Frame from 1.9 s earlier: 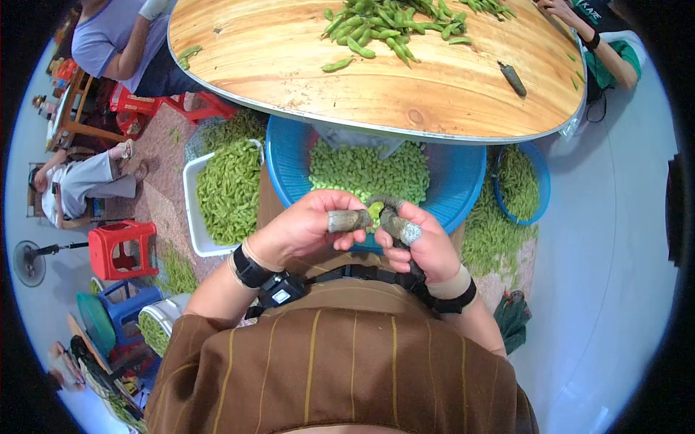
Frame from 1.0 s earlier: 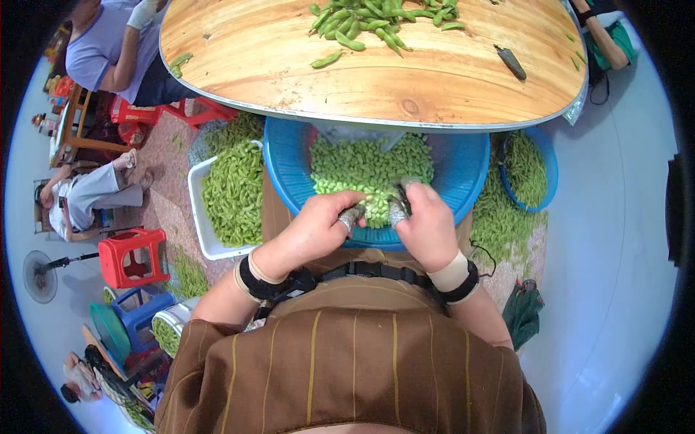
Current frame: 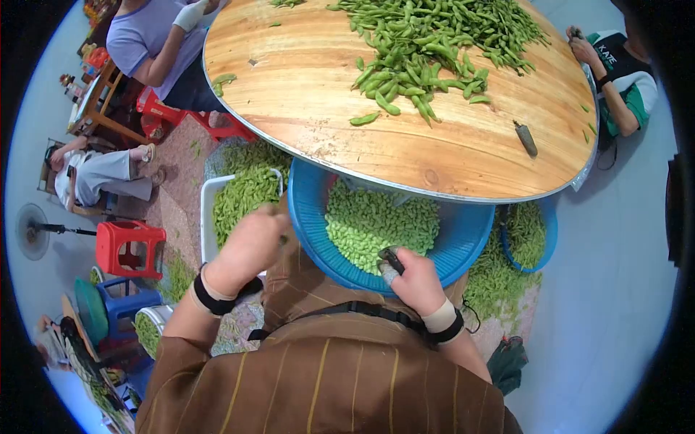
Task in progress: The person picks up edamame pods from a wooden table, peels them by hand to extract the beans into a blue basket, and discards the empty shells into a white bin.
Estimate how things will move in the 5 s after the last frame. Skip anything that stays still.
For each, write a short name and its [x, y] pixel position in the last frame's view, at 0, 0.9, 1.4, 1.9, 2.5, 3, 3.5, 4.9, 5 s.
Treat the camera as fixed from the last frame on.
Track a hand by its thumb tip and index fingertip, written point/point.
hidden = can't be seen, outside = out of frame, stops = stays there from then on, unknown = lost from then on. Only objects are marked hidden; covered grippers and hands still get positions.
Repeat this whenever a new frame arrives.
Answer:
green edamame pod: [364, 118] [402, 240] [399, 254] [398, 241] [394, 247] [392, 247] [386, 255] hidden hidden
green edamame pod: [387, 105] [387, 105] [387, 105] [387, 105] [387, 105] [387, 105] [387, 105] [388, 108] [402, 154]
left hand: [285, 238]/[294, 226] [383, 248]/[389, 235] [388, 256]/[390, 270] [382, 248]/[387, 246] [378, 260]/[384, 247] [382, 253]/[386, 259] [359, 264]/[385, 249] [382, 121]/[393, 103] [382, 154]/[397, 136]
right hand: [387, 269]/[394, 260] [416, 251]/[413, 245] [413, 256]/[412, 251] [408, 266]/[399, 239] [403, 265]/[393, 250] [400, 262]/[397, 248] [402, 269]/[407, 254] [403, 272]/[402, 259] [411, 265]/[407, 244]

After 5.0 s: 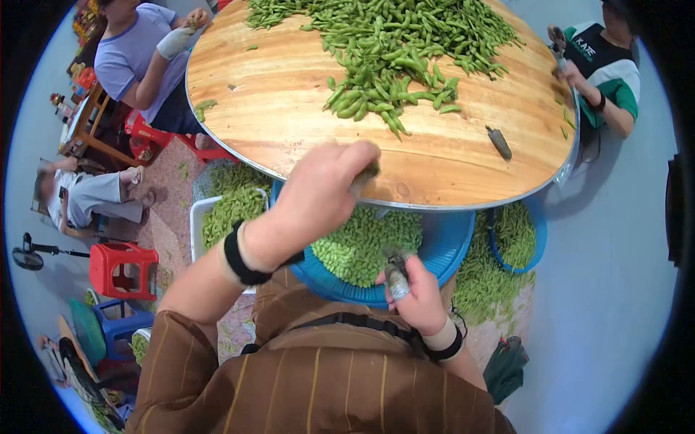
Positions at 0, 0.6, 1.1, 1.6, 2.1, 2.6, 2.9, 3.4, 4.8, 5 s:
green edamame pod: [371, 169] [383, 248] [372, 260] [369, 262] hidden hidden hidden hidden hidden hidden
green edamame pod: hidden hidden hidden hidden hidden hidden [408, 134] [358, 229] [367, 259] [363, 260]
pointed green edamame pod: [391, 124] [391, 124] [391, 124] [391, 124] [391, 124] [382, 149] [383, 157] stops
left hand: [351, 170]/[363, 153] [363, 257]/[376, 230] [353, 245]/[366, 242] [361, 258]/[362, 255] [263, 238]/[270, 222] [267, 245]/[270, 231] [277, 253]/[280, 238] [348, 249]/[365, 238] [359, 269]/[358, 260] [356, 253]/[357, 255]
right hand: [390, 274]/[384, 255] [396, 277]/[387, 248] [376, 277]/[371, 248] [370, 273]/[375, 264] [404, 208]/[412, 200] [391, 161]/[401, 154] [419, 155]/[417, 153] [377, 249]/[370, 240] [376, 276]/[365, 262] [372, 269]/[363, 259]

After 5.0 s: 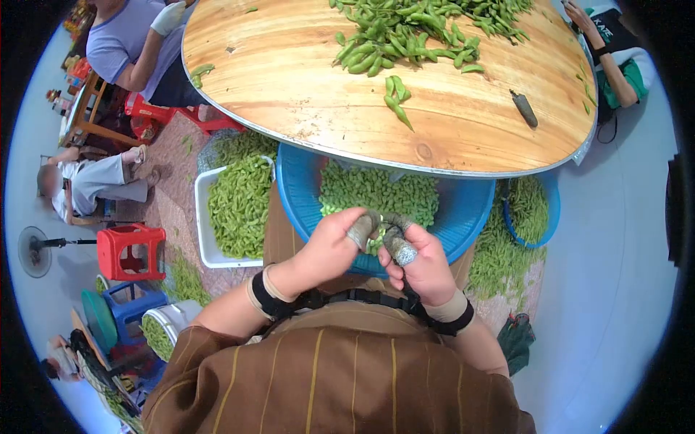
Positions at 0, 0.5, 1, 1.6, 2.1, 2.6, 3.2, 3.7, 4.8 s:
green edamame pod: [380, 230] [366, 231] [370, 246] hidden hidden hidden hidden hidden hidden
green edamame pod: [391, 101] [391, 101] [391, 101] [392, 104] [377, 177] [387, 208] [380, 236] [381, 230] [373, 227]
pointed green edamame pod: [402, 115] [402, 115] [402, 115] [398, 117] [361, 144] stops
left hand: [372, 223]/[372, 225] [356, 240]/[372, 235] [352, 252]/[367, 245] [298, 211]/[304, 192] [360, 193]/[373, 179] [368, 226]/[378, 212] [369, 253]/[364, 246] [358, 242]/[365, 227] [349, 244]/[372, 216]
right hand: [390, 240]/[379, 229] [401, 224]/[409, 212] [390, 252]/[392, 236] [409, 129]/[411, 112] [393, 217]/[391, 196] [397, 233]/[384, 210] [387, 247]/[374, 235] [391, 241]/[377, 225] [391, 246]/[392, 232]

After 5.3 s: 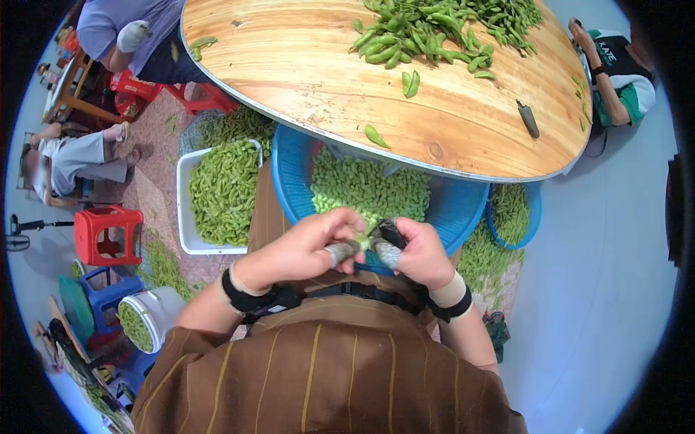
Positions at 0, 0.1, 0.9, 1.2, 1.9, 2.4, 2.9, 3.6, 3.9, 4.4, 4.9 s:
green edamame pod: [364, 240] [307, 213] hidden hidden hidden hidden hidden hidden hidden hidden hidden
pointed green edamame pod: [376, 137] [376, 137] [410, 190] [369, 209] [370, 211] [374, 226] [368, 235] [334, 244] hidden hidden hidden
green edamame pod: [414, 85] [414, 85] [414, 85] [414, 85] [414, 85] [414, 85] [414, 85] [414, 85] [414, 85] [413, 87] [426, 218]
left hand: [343, 250]/[359, 224] [289, 228]/[303, 212] [249, 149]/[248, 109] [350, 222]/[360, 208] [350, 225]/[365, 211] [359, 237]/[369, 234] [356, 231]/[363, 242] [332, 245]/[334, 242] [319, 181]/[324, 167] [402, 91]/[412, 77] [402, 230]/[424, 214]
right hand: [376, 248]/[379, 242] [378, 238]/[385, 227] [416, 207]/[420, 193] [369, 226]/[372, 212] [388, 244]/[373, 224] [388, 244]/[374, 223] [375, 246]/[369, 230] [383, 243]/[387, 232] [395, 238]/[394, 229] [405, 250]/[413, 247] [442, 227]/[433, 227]

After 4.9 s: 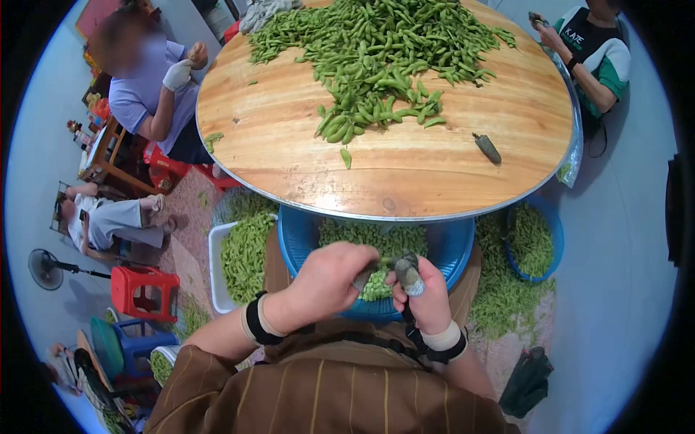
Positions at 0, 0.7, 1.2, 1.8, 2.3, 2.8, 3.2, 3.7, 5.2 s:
green edamame pod: [386, 261] [364, 279] [350, 275] [356, 287] [261, 248] hidden hidden hidden hidden
short green edamame pod: [346, 158] [346, 158] [346, 158] [346, 158] [346, 158] [354, 166] [365, 253] [361, 263] hidden
left hand: [360, 272]/[373, 256] [352, 286]/[357, 282] [328, 272]/[338, 285] [343, 287]/[348, 294] [255, 253]/[257, 243] [350, 171]/[347, 160] [350, 268]/[364, 243] [346, 274]/[352, 243] [289, 284]/[297, 276]
right hand: [399, 267]/[394, 268] [372, 301]/[363, 281] [351, 287]/[345, 265] [353, 299]/[360, 287] [371, 282]/[371, 271] [379, 294]/[385, 287] [385, 284]/[374, 268] [375, 282]/[365, 267] [363, 290]/[367, 281]

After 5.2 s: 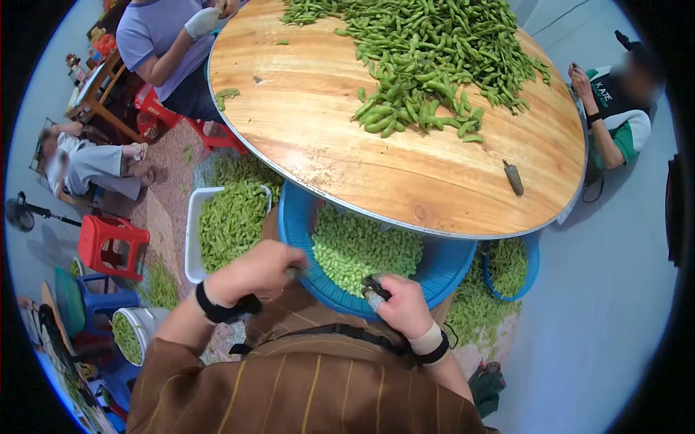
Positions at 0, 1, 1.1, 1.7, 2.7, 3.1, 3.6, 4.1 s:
curved green edamame pod: [378, 126] [400, 245] [399, 257] [382, 289] [379, 281] [375, 283] [381, 265] [390, 265]
left hand: [292, 275]/[301, 268] [384, 269]/[392, 255] [385, 278]/[392, 264] [367, 294]/[375, 290] [370, 275]/[372, 282] [369, 279]/[371, 286] [367, 272]/[376, 267] [345, 256]/[358, 244]
right hand: [370, 292]/[375, 283] [403, 281]/[398, 262] [407, 282]/[400, 263] [401, 301]/[387, 278] [386, 284]/[383, 282] [388, 283]/[395, 269] [391, 281]/[395, 272] [404, 276]/[405, 275]

